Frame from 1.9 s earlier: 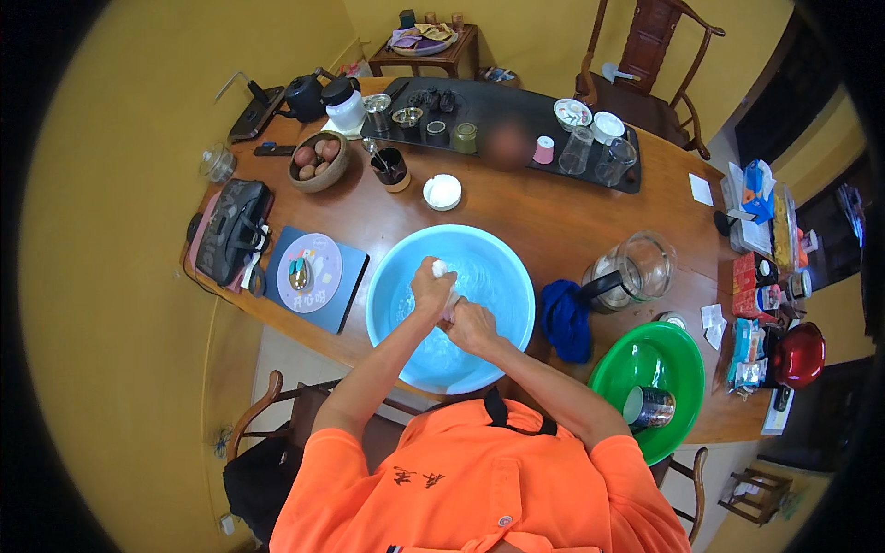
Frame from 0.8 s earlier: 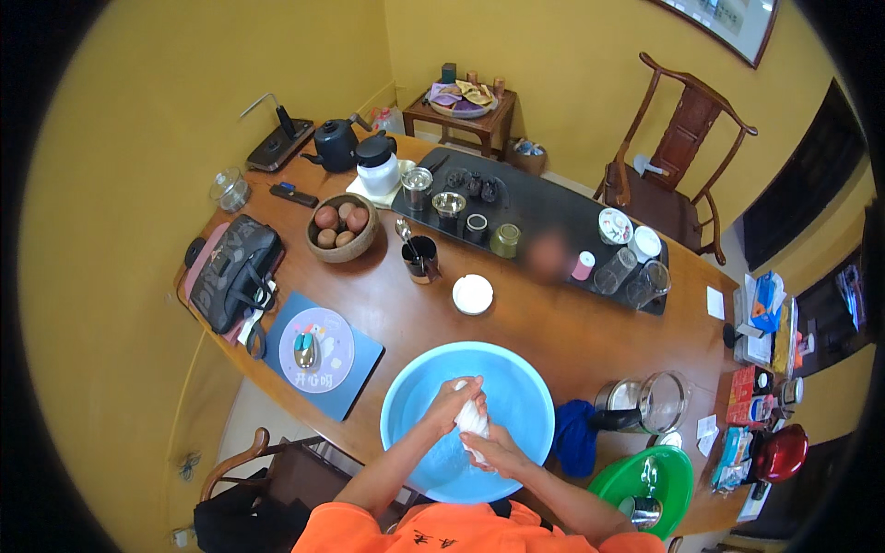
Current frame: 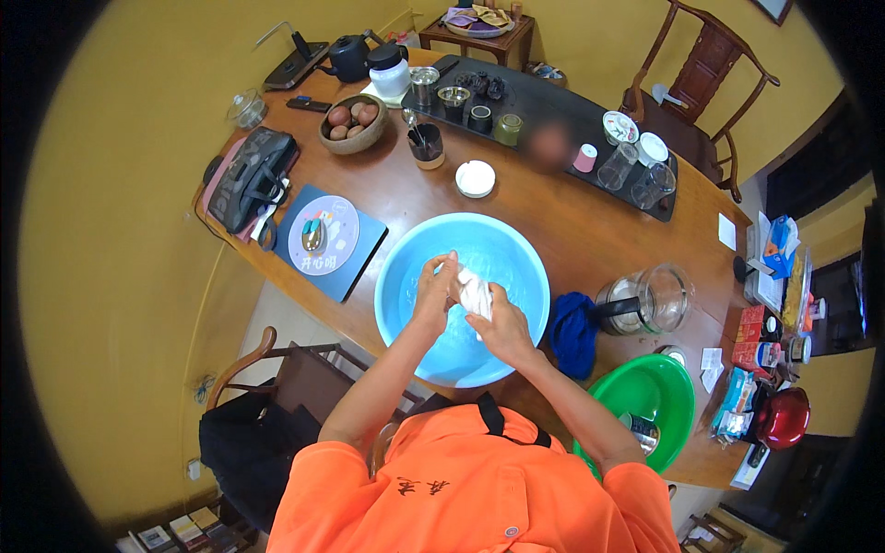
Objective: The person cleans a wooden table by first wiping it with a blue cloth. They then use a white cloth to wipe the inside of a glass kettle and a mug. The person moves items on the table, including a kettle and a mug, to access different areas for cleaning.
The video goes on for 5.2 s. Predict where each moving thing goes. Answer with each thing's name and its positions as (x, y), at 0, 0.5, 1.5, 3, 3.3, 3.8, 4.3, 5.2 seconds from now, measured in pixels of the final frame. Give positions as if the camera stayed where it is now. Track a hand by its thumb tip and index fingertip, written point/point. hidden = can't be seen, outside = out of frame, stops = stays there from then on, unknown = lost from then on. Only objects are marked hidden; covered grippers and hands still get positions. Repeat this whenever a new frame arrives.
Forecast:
white cloth: (474, 296) (560, 325) (630, 297) (623, 325) (629, 307) (636, 326) (625, 294) (619, 290)
left hand: (452, 254)/(452, 258) (472, 256)/(488, 267) (635, 319)/(623, 295) stops
right hand: (469, 319)/(484, 293) (587, 343)/(569, 323) (616, 323)/(615, 314) (604, 310)/(603, 309) (617, 321)/(607, 309) (615, 308)/(614, 300) (630, 323)/(626, 315) (620, 310)/(616, 301)

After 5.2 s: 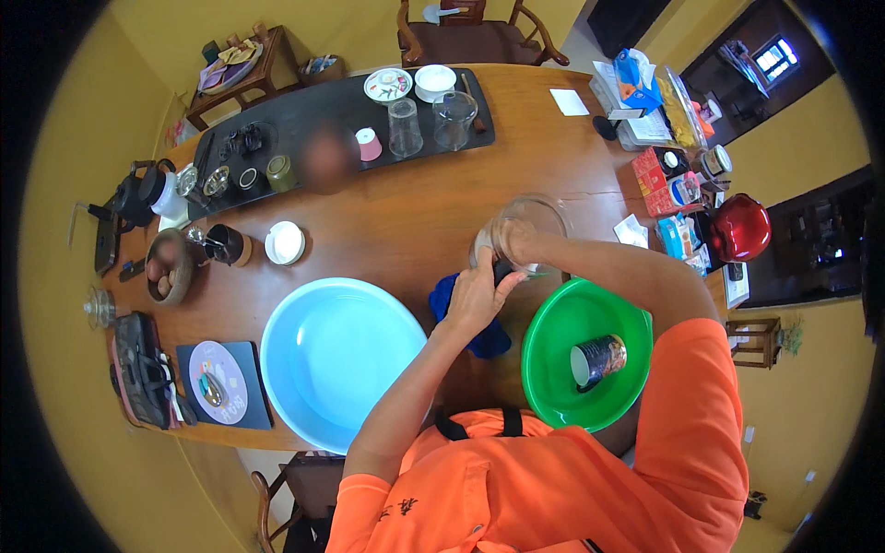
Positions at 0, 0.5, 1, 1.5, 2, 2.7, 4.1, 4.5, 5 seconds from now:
white cloth: (487, 245) (526, 263) (499, 232) (507, 246) (512, 242) (525, 264) (519, 243) (519, 238) (499, 246)
glass kettle with black handle: (523, 236) (519, 238) (518, 234) (520, 242) (518, 240) (519, 243) (522, 239) (515, 245) (489, 259)
left hand: (521, 274)/(494, 258) (518, 278)/(490, 265) (518, 275)/(489, 262) (514, 274)/(485, 262) (517, 275)/(487, 263) (521, 282)/(493, 263) (520, 275)/(489, 262) (501, 289)/(480, 279) (449, 296)/(437, 287)
right hand: (501, 263)/(491, 257) (499, 271)/(493, 261) (514, 260)/(506, 251) (522, 239)/(514, 232) (504, 238)/(509, 224) (497, 269)/(496, 264) (524, 250)/(508, 225) (529, 231)/(517, 212) (510, 243)/(501, 217)

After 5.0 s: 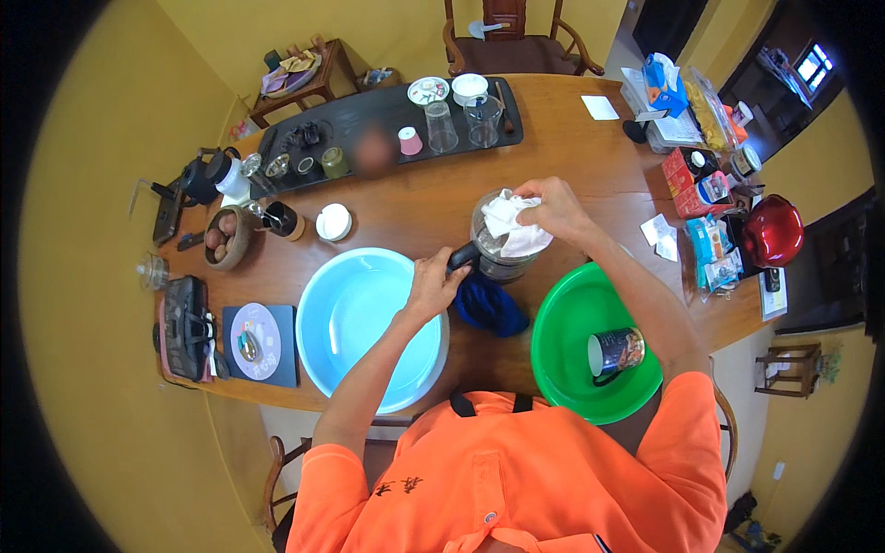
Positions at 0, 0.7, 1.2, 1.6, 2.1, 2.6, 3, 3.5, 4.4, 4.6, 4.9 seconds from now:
white cloth: (514, 224) (529, 186) (386, 259) (386, 280) (467, 200) (493, 209) (525, 240) (501, 217) (493, 220) (523, 235) (484, 218)
glass kettle with black handle: (506, 236) (501, 209) (342, 276) (373, 275) (490, 203) (503, 200) (503, 207) stops
left hand: (469, 269)/(460, 261) (471, 222)/(460, 223) (312, 290)/(300, 289) (356, 299)/(337, 294) (476, 226)/(457, 215) (487, 221)/(471, 218) (480, 228)/(462, 227) (478, 233)/(460, 236) (482, 232)/(467, 232) stops
right hand: (523, 220)/(518, 199) (537, 176)/(528, 160) (382, 243)/(367, 224) (389, 280)/(389, 268) (460, 197)/(451, 202) (507, 218)/(508, 214) (492, 234)/(487, 222) (504, 226)/(498, 222) (505, 228)/(503, 222) (501, 232)/(494, 226) (490, 228)/(492, 226)

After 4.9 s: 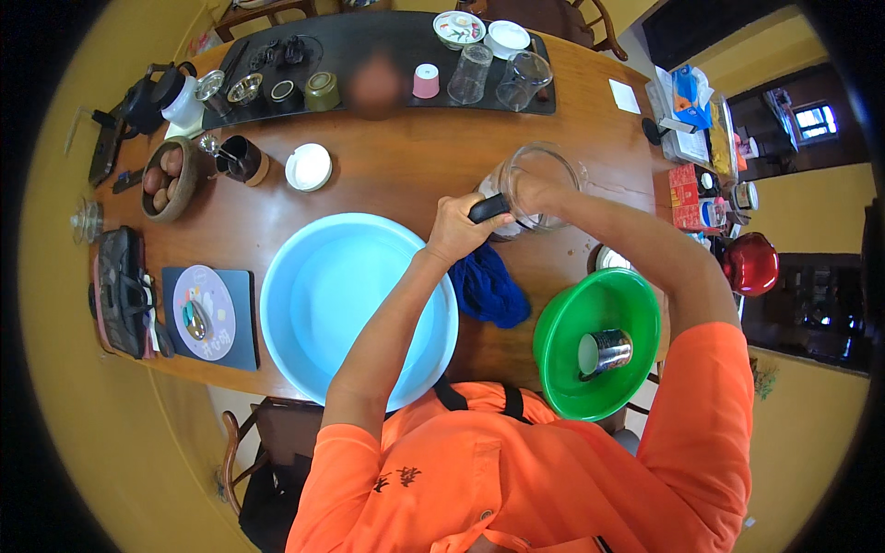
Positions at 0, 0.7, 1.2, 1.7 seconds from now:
white cloth: (498, 191) (512, 200) (526, 213) (515, 198)
right hand: (505, 205)/(504, 201) (520, 209)/(519, 203) (534, 208)/(523, 205) (537, 205)/(525, 197)

